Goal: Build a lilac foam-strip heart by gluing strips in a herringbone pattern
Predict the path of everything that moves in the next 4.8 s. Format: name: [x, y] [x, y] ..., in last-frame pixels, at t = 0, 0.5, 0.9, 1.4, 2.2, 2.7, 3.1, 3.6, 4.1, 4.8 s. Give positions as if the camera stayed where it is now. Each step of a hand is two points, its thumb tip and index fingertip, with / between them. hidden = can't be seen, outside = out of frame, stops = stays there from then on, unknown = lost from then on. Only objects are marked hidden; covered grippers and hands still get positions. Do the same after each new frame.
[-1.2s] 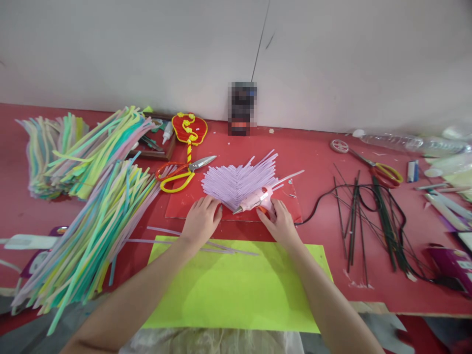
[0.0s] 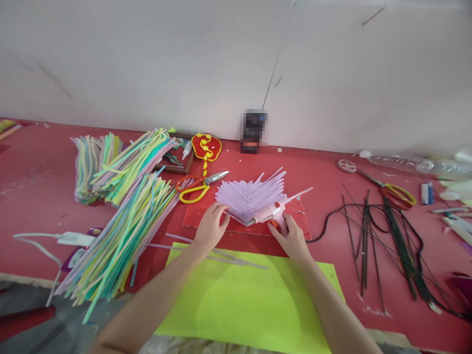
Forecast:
pink hot glue gun: [272, 211] [300, 205] [298, 204] [298, 205] [298, 205] [300, 205] [299, 205] [292, 206] [293, 206] [285, 212]
left hand: [226, 214]/[231, 209] [259, 208]/[253, 188] [263, 212]/[257, 194] [261, 213]/[257, 196] [259, 212]/[257, 195] [263, 224]/[262, 205] [263, 256]/[263, 229] [247, 230]/[250, 228] [248, 240]/[249, 220] [249, 250]/[250, 227]
right hand: [270, 224]/[278, 220] [293, 217]/[303, 221] [292, 217]/[302, 220] [291, 216]/[301, 220] [291, 217]/[301, 220] [290, 218]/[302, 220] [291, 218]/[302, 220] [286, 218]/[297, 217] [287, 218]/[297, 219] [283, 222]/[293, 217]

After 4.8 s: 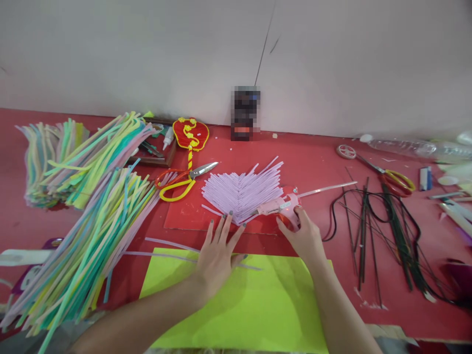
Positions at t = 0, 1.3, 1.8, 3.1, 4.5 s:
pink hot glue gun: [280, 206] [267, 210] [264, 212] [264, 210] [285, 207]
right hand: [278, 219]/[289, 212] [265, 223]/[275, 223] [262, 224]/[273, 226] [262, 224]/[273, 225] [274, 218]/[294, 227]

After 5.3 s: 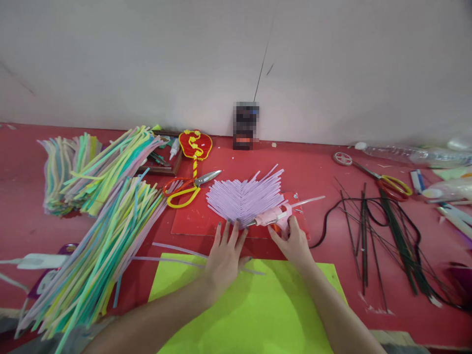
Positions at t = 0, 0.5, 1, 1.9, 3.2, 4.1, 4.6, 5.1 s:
pink hot glue gun: [276, 215] [274, 216] [273, 216] [266, 223] [266, 222] [274, 216] [269, 218] [270, 218]
right hand: [270, 227]/[287, 231] [269, 228]/[285, 231] [268, 228]/[284, 231] [264, 235]/[278, 235] [263, 233]/[276, 235] [275, 228]/[283, 224] stops

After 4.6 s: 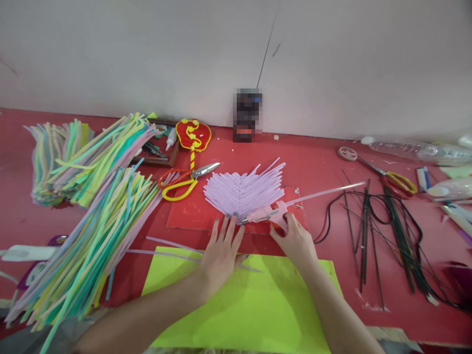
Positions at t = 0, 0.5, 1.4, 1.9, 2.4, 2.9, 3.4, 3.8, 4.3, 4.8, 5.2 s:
pink hot glue gun: [268, 213] [269, 213] [275, 212] [274, 212] [280, 211] [286, 209] [289, 209] [292, 208] [296, 208] [298, 207] [301, 207]
right hand: [273, 225]/[281, 220] [274, 225]/[279, 220] [280, 225]/[285, 220] [279, 226]/[283, 221] [284, 225]/[288, 220] [287, 224]/[293, 218] [290, 223]/[296, 216] [293, 223]/[298, 217] [297, 223]/[302, 216] stops

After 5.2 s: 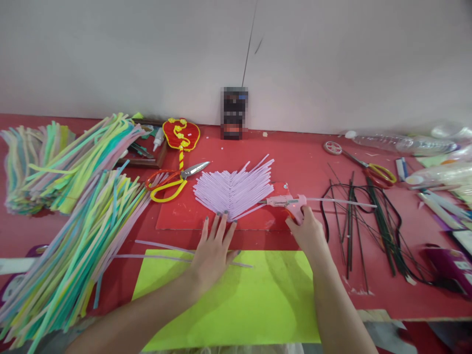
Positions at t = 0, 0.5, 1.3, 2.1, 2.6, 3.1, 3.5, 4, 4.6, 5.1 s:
pink hot glue gun: [289, 202] [293, 201] [307, 194] stops
right hand: [288, 217]/[294, 211] [291, 216]/[298, 210] [304, 204]/[311, 200] [265, 204]/[258, 200] [264, 203]/[259, 201] [263, 204]/[259, 200] [250, 209]/[246, 205] [250, 210]/[245, 207] [248, 212]/[245, 209] [245, 214]/[241, 213]

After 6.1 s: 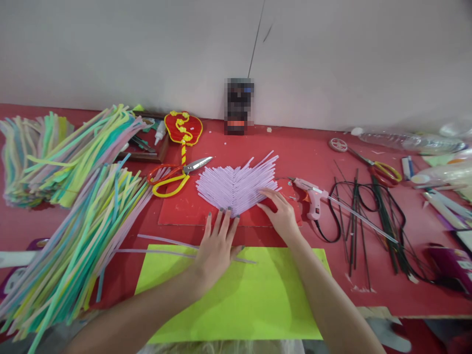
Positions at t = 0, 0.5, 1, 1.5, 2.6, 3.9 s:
pink hot glue gun: [313, 193] [313, 193] [313, 193] [313, 193] [312, 191] [329, 185]
left hand: [240, 243]/[237, 218] [240, 243]/[237, 218] [239, 242]/[236, 218] [240, 240]/[236, 215] [239, 234]/[235, 219] [232, 231]/[231, 214]
right hand: [261, 203]/[259, 193] [268, 199]/[262, 191] [270, 199]/[262, 191] [271, 199]/[266, 192] [311, 198]/[316, 203] [325, 196]/[327, 197]

